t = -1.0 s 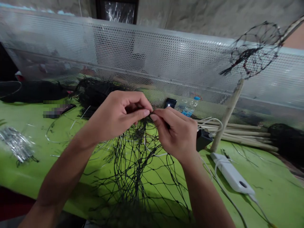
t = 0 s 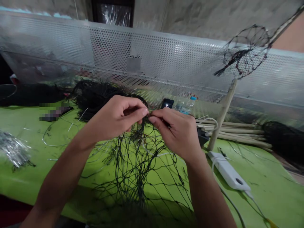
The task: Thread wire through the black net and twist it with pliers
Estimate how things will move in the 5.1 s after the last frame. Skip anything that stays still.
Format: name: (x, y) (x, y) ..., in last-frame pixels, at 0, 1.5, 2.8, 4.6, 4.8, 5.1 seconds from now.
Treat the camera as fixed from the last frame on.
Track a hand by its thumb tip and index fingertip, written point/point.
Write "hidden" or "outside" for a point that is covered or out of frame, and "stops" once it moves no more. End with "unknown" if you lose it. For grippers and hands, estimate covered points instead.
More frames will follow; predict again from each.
black net on wire hoop: (138, 158) (146, 149) (144, 147) (154, 124) (153, 121) (153, 121)
left hand: (147, 113)/(147, 118) (140, 107)/(139, 110) (132, 108)/(145, 76) (140, 115)/(139, 92) unknown
right hand: (150, 116)/(148, 119) (160, 119)/(160, 117) (171, 118)/(168, 124) (189, 104)/(197, 124) (191, 104)/(195, 124) (190, 105)/(191, 124)

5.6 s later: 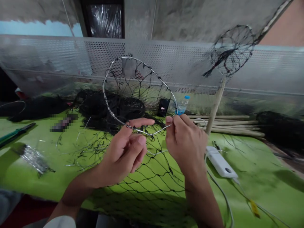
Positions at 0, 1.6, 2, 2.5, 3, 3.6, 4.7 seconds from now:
black net on wire hoop: (142, 133) (142, 146) (135, 156) (130, 159) (130, 162) stops
left hand: (146, 138)/(149, 122) (127, 150)/(134, 134) (138, 136)/(138, 136) (134, 130)/(135, 128) (133, 132)/(133, 129) (134, 135)/(137, 134) (138, 134)/(139, 131)
right hand: (168, 118)/(170, 130) (166, 126)/(173, 137) (159, 132)/(153, 125) (154, 136)/(149, 131) (142, 137)/(141, 137) (145, 144)/(140, 137) (151, 136)/(144, 134)

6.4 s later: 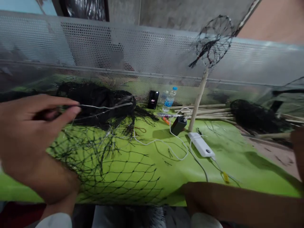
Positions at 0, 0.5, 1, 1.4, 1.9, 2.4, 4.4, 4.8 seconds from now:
black net on wire hoop: hidden hidden (142, 157) (141, 152) (138, 151) (136, 153) (123, 164) (127, 157)

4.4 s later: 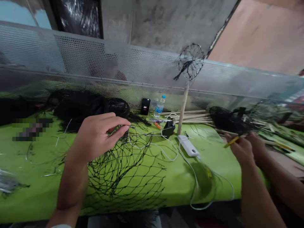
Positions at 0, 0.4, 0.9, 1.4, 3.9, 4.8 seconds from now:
black net on wire hoop: (124, 161) (128, 155) (130, 142) (140, 144) (133, 152) (138, 154)
scissors with red and yellow handles: hidden (167, 136) (142, 127) (144, 129) hidden (196, 139)
left hand: (127, 126)/(129, 126) (120, 119)/(121, 119) (123, 116)/(126, 114) (130, 122)/(136, 119) (134, 124)/(131, 124) (142, 129)/(143, 126)

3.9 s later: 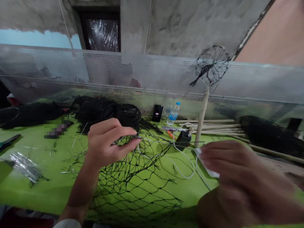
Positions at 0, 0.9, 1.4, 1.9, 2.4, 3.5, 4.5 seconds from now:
black net on wire hoop: (135, 165) (141, 167) (139, 162) (141, 152) (145, 134) (144, 133) (140, 154)
left hand: (139, 134)/(136, 134) (148, 140)/(149, 137) (137, 131)/(139, 128) (143, 141)/(148, 142) (138, 128)/(142, 127) (145, 134)/(152, 130) (156, 147)/(154, 151)
right hand: (184, 155)/(181, 143) (156, 147)/(154, 140) (158, 140)/(158, 131) (160, 137)/(162, 143) (170, 127)/(169, 133) (170, 122)/(167, 126) (159, 131)/(161, 138)

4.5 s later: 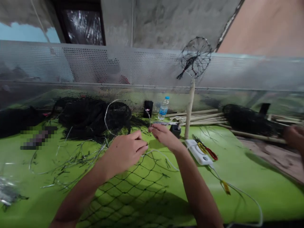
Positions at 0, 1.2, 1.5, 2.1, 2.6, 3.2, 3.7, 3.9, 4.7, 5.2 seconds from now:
black net on wire hoop: (131, 155) (135, 181) (133, 176) (115, 161) (117, 162) (116, 165) (117, 163) (121, 163) (118, 162) (116, 162)
scissors with red and yellow handles: (205, 148) (212, 150) (234, 134) (122, 137) (120, 137) (122, 137) (136, 127) (139, 126) (130, 137) (121, 141)
left hand: (146, 146)/(144, 150) (148, 149)/(153, 155) (142, 146)/(146, 151) (117, 132)/(119, 138) (117, 132)/(119, 136) (117, 128)/(119, 133) (118, 125)/(122, 127) (123, 128)/(128, 133) (121, 132)/(123, 138) (119, 132)/(117, 140)
right hand: (148, 128)/(151, 135) (206, 139)/(209, 137) (214, 121)/(205, 132) (127, 153)/(138, 147) (125, 149)/(138, 147) (125, 146)/(143, 146) (135, 146)/(146, 143) (134, 143)/(146, 140) (134, 155)/(139, 145) (126, 160)/(140, 151)

